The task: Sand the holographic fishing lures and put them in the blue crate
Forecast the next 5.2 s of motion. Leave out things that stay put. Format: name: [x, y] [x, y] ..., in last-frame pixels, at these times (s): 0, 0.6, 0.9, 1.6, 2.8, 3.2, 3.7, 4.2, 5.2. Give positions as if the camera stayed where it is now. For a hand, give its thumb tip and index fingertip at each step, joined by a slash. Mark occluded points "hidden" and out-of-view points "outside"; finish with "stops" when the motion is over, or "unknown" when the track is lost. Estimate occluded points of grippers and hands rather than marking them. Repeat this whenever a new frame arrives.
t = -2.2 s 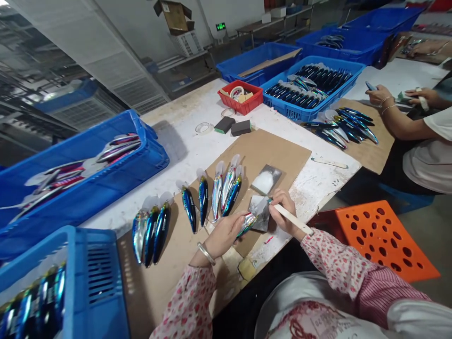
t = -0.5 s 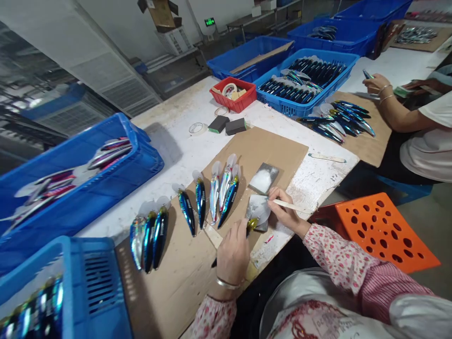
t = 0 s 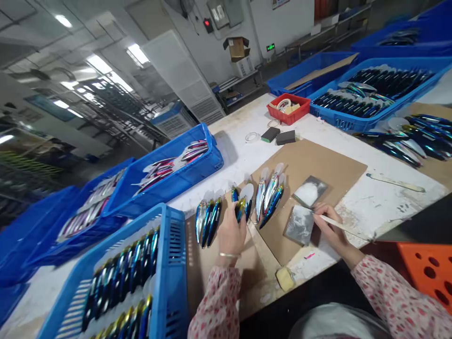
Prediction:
white-handled scraper knife: [341, 227] [337, 223] [333, 221] [332, 221] [328, 221] [329, 219] [329, 218] [329, 220] [333, 243]
blue holographic fishing lure: [239, 211] [287, 239] stops
left hand: [244, 214]/[239, 201] [287, 241]/[291, 228] [287, 241]/[290, 229] [286, 241]/[290, 229] [287, 240]/[288, 229] [287, 240]/[289, 230] [287, 240]/[288, 230] [295, 241]/[290, 228] [297, 238]/[288, 231]
right hand: [314, 215]/[317, 217] [313, 220]/[313, 224] [309, 221]/[311, 226] [309, 220]/[311, 226] [307, 221]/[311, 228] [307, 220]/[311, 227] [307, 220]/[311, 226] [307, 221]/[310, 226] [310, 229]/[310, 234]

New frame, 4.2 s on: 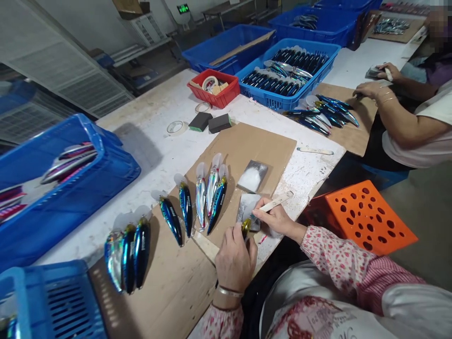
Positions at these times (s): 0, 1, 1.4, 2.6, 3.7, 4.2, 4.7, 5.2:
white-handled scraper knife: [273, 202] [279, 224] [276, 230] [287, 224] [283, 221] stops
blue holographic fishing lure: [243, 232] [245, 231] [247, 230] [163, 221] [160, 235] stops
blue holographic fishing lure: [142, 251] [142, 251] [142, 251] [142, 251] [195, 244] [215, 241] [219, 265] [226, 261]
left hand: [248, 234]/[240, 224] [249, 231]/[240, 226] [250, 231]/[241, 225] [159, 223]/[151, 214] [198, 250]/[196, 233] [212, 240]/[213, 226] [221, 248]/[230, 235] [226, 242]/[242, 230]
right hand: [254, 211]/[258, 215] [257, 219]/[258, 223] [255, 221]/[256, 225] [263, 221]/[263, 221] [260, 219]/[262, 221] stops

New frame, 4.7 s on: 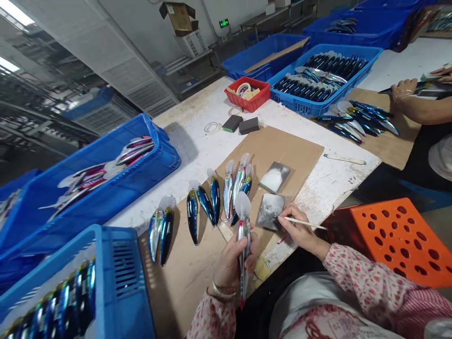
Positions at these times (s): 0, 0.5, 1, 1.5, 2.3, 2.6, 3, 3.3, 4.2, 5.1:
white-handled scraper knife: [303, 223] [303, 222] [304, 222] [304, 222] [309, 223] [308, 223] [306, 223] [306, 222] [305, 221] [314, 224]
blue holographic fishing lure: [244, 252] [250, 250] [243, 230] [240, 229] [185, 218] stops
blue holographic fishing lure: [166, 236] [166, 236] [166, 236] [166, 236] [163, 223] [161, 219] [180, 229] [221, 245] [238, 255] [253, 232]
left hand: [246, 237]/[253, 228] [251, 233]/[264, 226] [249, 231]/[243, 215] [240, 230]/[237, 221] [173, 210]/[174, 208] [171, 219]/[167, 214] [185, 232]/[179, 217] [218, 231]/[230, 223] [234, 227]/[250, 226] [259, 224]/[264, 220]

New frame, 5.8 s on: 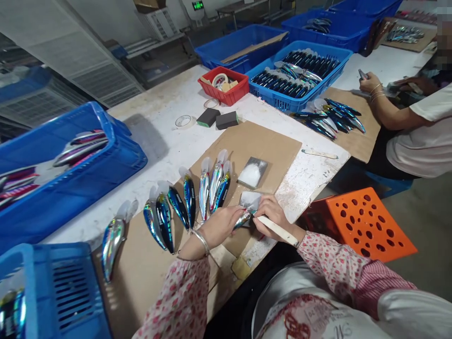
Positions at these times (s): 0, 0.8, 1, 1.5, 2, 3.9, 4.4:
white-handled scraper knife: [276, 229] [273, 230] [273, 230] [274, 231] [274, 232] [283, 227] [292, 208]
right hand: [256, 218]/[257, 220] [254, 218]/[256, 221] [254, 218]/[256, 222] [255, 219]/[258, 223] [255, 218]/[257, 222] [260, 218]/[263, 221] [269, 206]/[271, 208]

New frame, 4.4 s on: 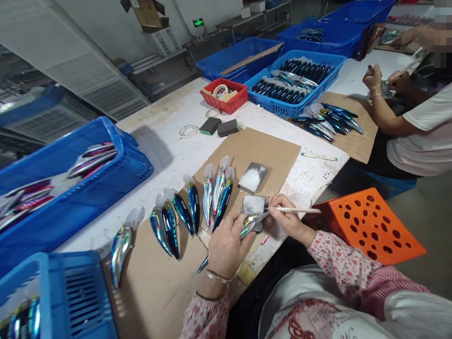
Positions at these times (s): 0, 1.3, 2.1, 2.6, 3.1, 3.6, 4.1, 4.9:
white-handled scraper knife: [293, 210] [295, 206] [293, 206] [300, 195] [274, 195] [262, 189] stops
blue holographic fishing lure: [244, 228] [138, 234] [138, 252] stops
blue holographic fishing lure: [121, 253] [121, 253] [102, 244] [238, 229] [249, 227] stops
left hand: [251, 231]/[247, 215] [153, 225]/[137, 222] [120, 244]/[103, 238] [239, 237]/[237, 222] [251, 230]/[249, 221] stops
right hand: [271, 209]/[272, 211] [270, 210]/[274, 212] [268, 212]/[272, 214] [279, 196]/[280, 201] [259, 209]/[264, 211] [252, 209]/[259, 213] stops

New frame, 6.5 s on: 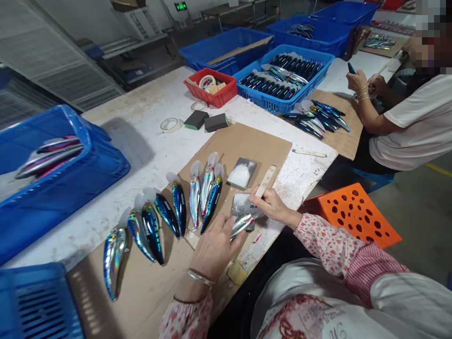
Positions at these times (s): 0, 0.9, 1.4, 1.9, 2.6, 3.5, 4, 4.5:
white-handled scraper knife: [265, 185] [270, 222] [268, 227] [270, 226] [270, 226] stops
left hand: [241, 229]/[237, 220] [229, 217]/[228, 221] [230, 217]/[229, 221] [231, 218]/[229, 223] [232, 219]/[229, 222] [234, 220]/[229, 224] [235, 221]/[229, 226] [235, 222]/[229, 228]
right hand: [249, 197]/[251, 202] [249, 215]/[252, 215] [248, 215]/[252, 217] [249, 217]/[253, 219] [249, 215]/[253, 218] [251, 217]/[257, 219] stops

